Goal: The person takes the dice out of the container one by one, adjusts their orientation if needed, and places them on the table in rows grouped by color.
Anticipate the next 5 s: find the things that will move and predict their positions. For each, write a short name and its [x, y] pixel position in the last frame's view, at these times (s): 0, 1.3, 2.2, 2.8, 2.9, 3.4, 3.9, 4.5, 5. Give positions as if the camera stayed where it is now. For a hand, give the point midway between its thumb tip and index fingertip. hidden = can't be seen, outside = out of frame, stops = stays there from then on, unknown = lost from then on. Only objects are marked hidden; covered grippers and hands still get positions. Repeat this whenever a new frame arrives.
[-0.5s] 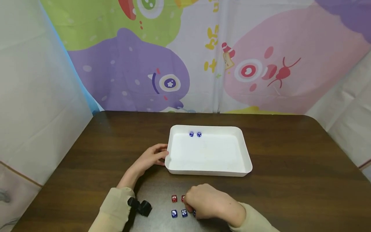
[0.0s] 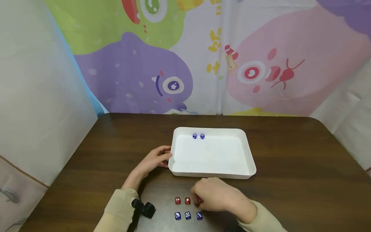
blue die: [202, 137] [202, 137] [201, 139] [203, 143] [204, 143] [207, 145] [207, 148] [209, 153] [210, 158]
right hand: [197, 198] [202, 141] [198, 138] [200, 143] [201, 143] [203, 143] [202, 146] [203, 152] [205, 156]

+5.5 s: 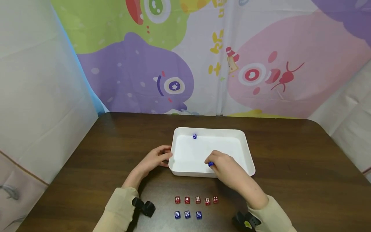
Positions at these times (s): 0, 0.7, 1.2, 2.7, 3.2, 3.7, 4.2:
blue die: [211, 164] [209, 186] [210, 205] [210, 215] stops
right hand: [205, 161] [206, 183] [208, 203] [198, 184] [197, 145] [193, 138] [192, 137]

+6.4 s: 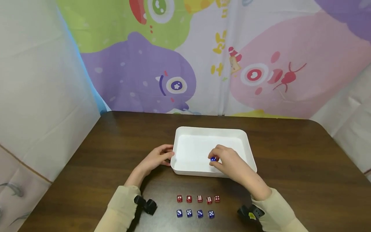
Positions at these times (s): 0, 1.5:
blue die: [213, 159] [219, 209]
right hand: [206, 158] [216, 204]

